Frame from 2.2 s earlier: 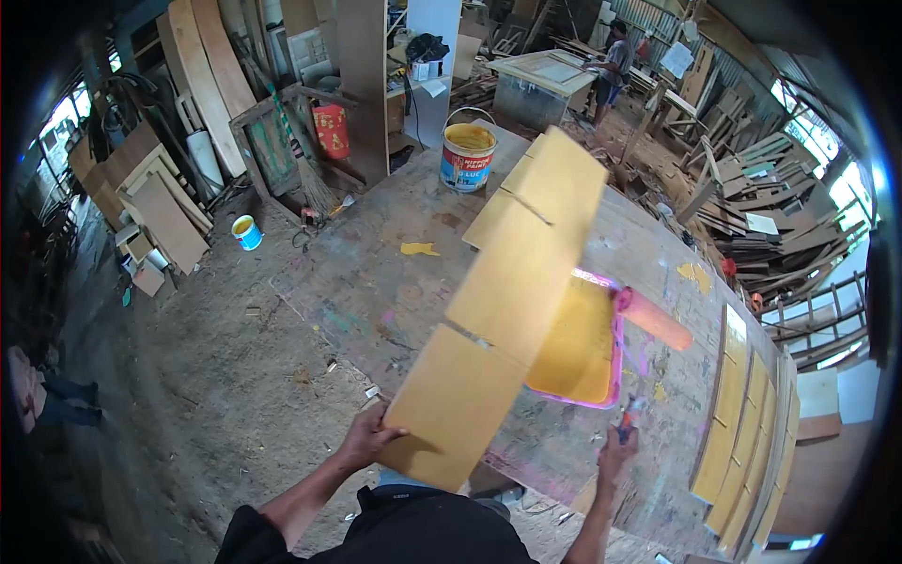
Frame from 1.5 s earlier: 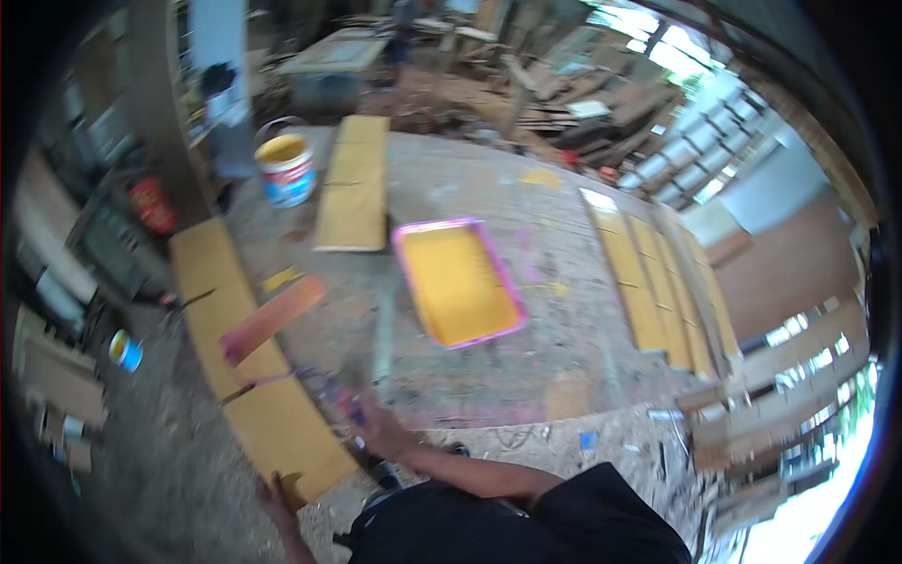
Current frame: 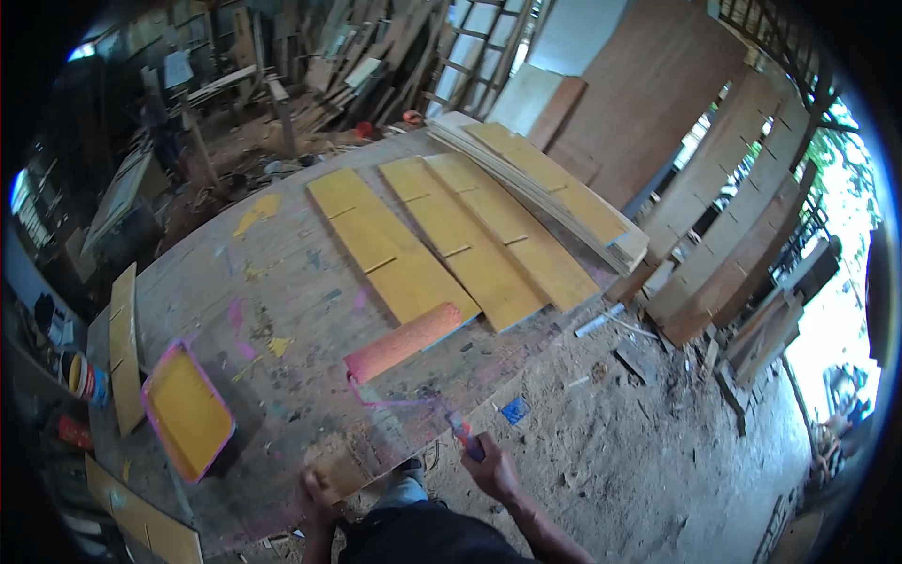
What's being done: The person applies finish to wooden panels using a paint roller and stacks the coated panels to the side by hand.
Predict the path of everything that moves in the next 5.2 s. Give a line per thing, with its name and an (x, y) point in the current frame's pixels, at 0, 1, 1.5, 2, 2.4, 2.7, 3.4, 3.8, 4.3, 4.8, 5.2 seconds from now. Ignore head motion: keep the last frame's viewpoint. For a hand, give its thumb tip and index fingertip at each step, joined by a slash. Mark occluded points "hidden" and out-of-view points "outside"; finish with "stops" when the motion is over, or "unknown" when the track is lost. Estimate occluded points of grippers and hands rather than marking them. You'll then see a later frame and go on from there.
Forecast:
paint roller with pink frame: (404, 344) (623, 177) (605, 178) (593, 178) (578, 187) (574, 176) (559, 162) (551, 149) (535, 134) (516, 125) (492, 115)
yellow slotted wooden panel: (552, 179) (554, 186) (549, 182) (515, 180) (398, 208) (353, 245) (289, 291) stops
left hand: (308, 475)/(318, 474) (600, 231)/(593, 235) (597, 219)/(587, 226) (584, 240)/(572, 243) (483, 260)/(473, 260) (421, 285)/(410, 288) (437, 270)/(431, 264) (587, 210)/(566, 202) (586, 210)/(565, 199) (585, 204)/(567, 193) (583, 202)/(565, 193)
right hand: (462, 456)/(475, 451) (638, 239)/(641, 233) (628, 236)/(630, 236) (632, 233)/(631, 233) (621, 240)/(623, 241) (616, 227)/(618, 230) (599, 205)/(603, 209) (583, 183)/(584, 181) (564, 168)/(558, 158) (541, 156)/(537, 148) (508, 135)/(503, 132)

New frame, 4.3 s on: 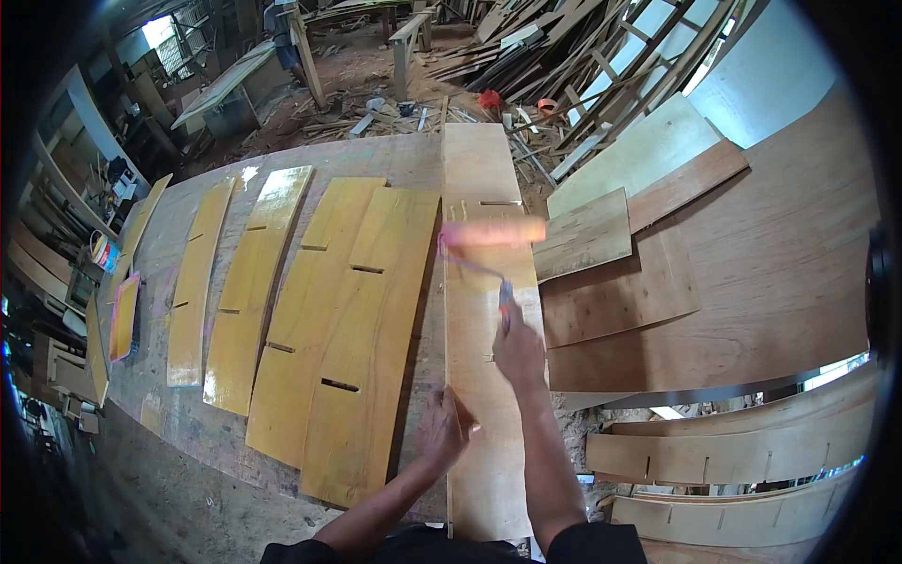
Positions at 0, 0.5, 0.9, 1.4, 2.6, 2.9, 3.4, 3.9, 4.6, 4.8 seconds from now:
paint roller with pink frame: (493, 233) (488, 195) (477, 157) (476, 134) (486, 178) (496, 236) (516, 328) (514, 386) (518, 520) (520, 476)
left hand: (472, 426)/(446, 387) (472, 419)/(455, 380) (472, 413)/(454, 377) (473, 412)/(456, 372) (475, 412)/(454, 347) (476, 413)/(456, 349) (456, 384)/(457, 350) (432, 399)/(446, 381) (426, 389)/(448, 380) (427, 388)/(447, 380)
right hand: (502, 330)/(513, 303) (497, 276)/(505, 256) (483, 205)/(488, 193) (483, 165)/(487, 155) (491, 245)/(498, 213) (505, 326)/(516, 290) (520, 444)/(532, 409) (521, 508)/(535, 479) outside outside

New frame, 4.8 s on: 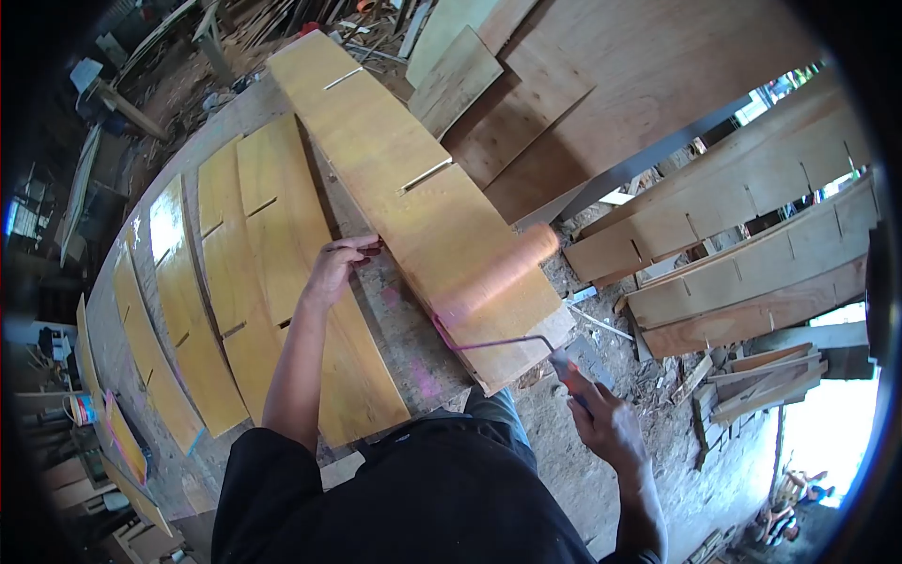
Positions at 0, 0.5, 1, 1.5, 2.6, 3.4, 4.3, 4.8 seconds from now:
paint roller with pink frame: (496, 278) (522, 317) (512, 340) (513, 351) (355, 155) (265, 47) (286, 45) (379, 123)
left hand: (361, 257)/(376, 240) (361, 251)/(374, 238) (362, 250)/(374, 238) (360, 252)/(373, 239) (397, 300)/(401, 294) (400, 264)/(402, 271) (393, 260)/(396, 270) (382, 286)/(387, 294)
right hand: (581, 413)/(580, 381) (591, 441)/(602, 403) (590, 460)/(599, 424) (589, 465)/(597, 427) (427, 245)/(427, 201) (294, 62)/(300, 56) (319, 61)/(324, 59) (452, 209)/(449, 175)

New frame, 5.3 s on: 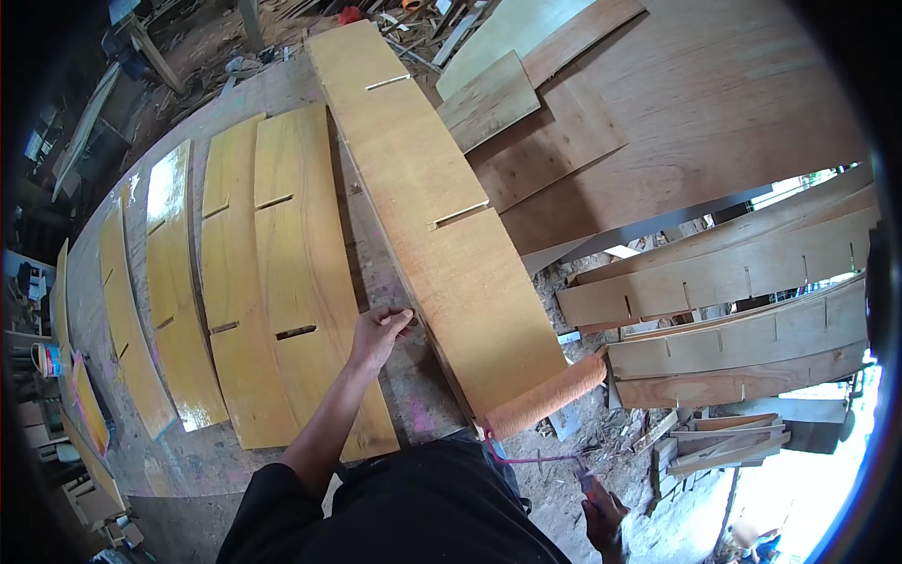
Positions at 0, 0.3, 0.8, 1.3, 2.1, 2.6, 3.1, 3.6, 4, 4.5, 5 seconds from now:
paint roller with pink frame: (544, 399) (508, 316) (354, 84) (314, 29) (475, 280) (563, 390) (581, 247) (510, 291) (423, 365) (396, 397) (546, 384)
slotted plywood panel: (426, 176) (426, 176) (426, 176) (426, 176) (426, 176) (426, 176) (408, 175) (399, 185) (370, 222) (205, 294) (217, 225)
left hand: (409, 311)/(412, 313) (399, 308)/(404, 310) (414, 305)/(410, 307) (418, 307)/(414, 306) (406, 334)/(411, 336) (442, 346)/(436, 342) (479, 405)/(465, 393) (417, 398)/(435, 406) (360, 460)/(362, 472) (239, 508)/(225, 498) (260, 513)/(249, 502)
right hand: (587, 503)/(594, 477) (564, 438)/(571, 407) (405, 155)/(407, 127) (340, 48)/(347, 48) (532, 412)/(539, 373) (594, 502)/(610, 480) (577, 393)/(583, 380) (539, 429)/(542, 410) (462, 490)/(468, 470) (412, 516)/(419, 509) (500, 506)/(506, 500)

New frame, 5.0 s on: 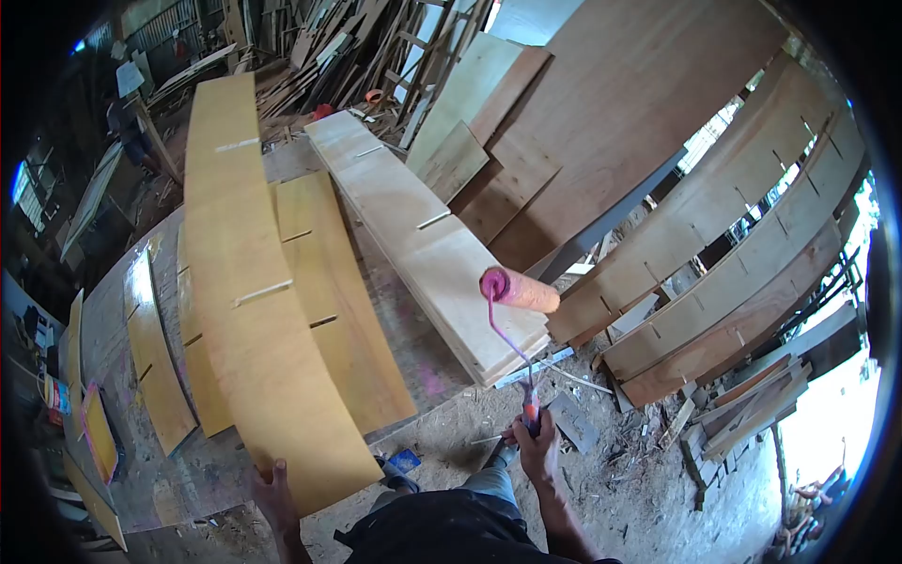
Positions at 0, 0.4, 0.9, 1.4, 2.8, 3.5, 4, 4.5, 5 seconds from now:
paint roller with pink frame: (519, 290) (594, 213) (630, 200) (575, 187) (550, 62) (561, 63) (564, 104) (502, 146) (403, 175)
slotted plywood panel: (247, 261) (431, 232) (532, 232) (521, 257) (518, 164) (516, 162) stops
left hand: (282, 463)/(270, 457) (501, 384)/(483, 383) (597, 313)/(582, 321) (580, 282)/(579, 295) (560, 132)/(572, 133) (566, 117)/(579, 121) (566, 201)/(558, 200) (485, 264)/(457, 255) (456, 277)/(432, 256)
right hand: (519, 422)/(523, 420) (613, 358)/(612, 354) (649, 311)/(654, 311) (623, 266)/(629, 261) (586, 114)/(590, 114) (583, 107)/(589, 110) (605, 158)/(607, 156) (567, 203)/(568, 201) (446, 219)/(453, 213)

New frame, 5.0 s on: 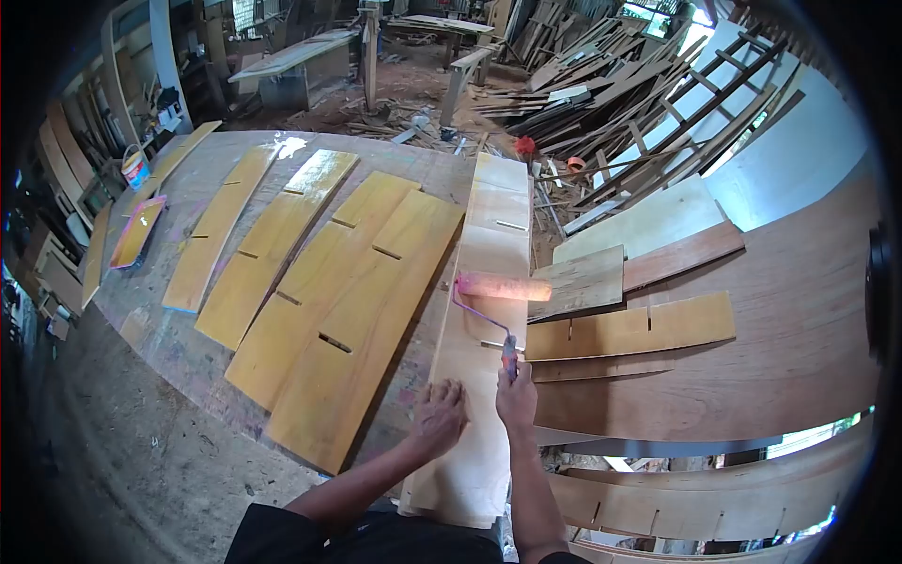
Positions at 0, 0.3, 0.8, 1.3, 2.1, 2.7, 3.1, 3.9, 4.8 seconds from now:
paint roller with pink frame: (503, 288) (498, 237) (499, 245) (497, 203) (500, 149) (500, 148) (500, 161) (502, 194) (500, 231)
left hand: (464, 420)/(460, 385) (451, 420)/(457, 385) (447, 409)/(458, 384) (448, 398)/(461, 378) (462, 295)/(463, 267) (461, 290)/(464, 266) (462, 290)/(464, 267) (460, 294)/(464, 271) (443, 428)/(450, 396)
right hand: (504, 364)/(518, 361) (499, 310)/(510, 309) (501, 321)/(512, 313) (499, 255)/(509, 256) (505, 182)/(512, 187) (502, 177)/(507, 179) (504, 199)/(509, 199) (501, 243)/(509, 232) (497, 301)/(506, 286)

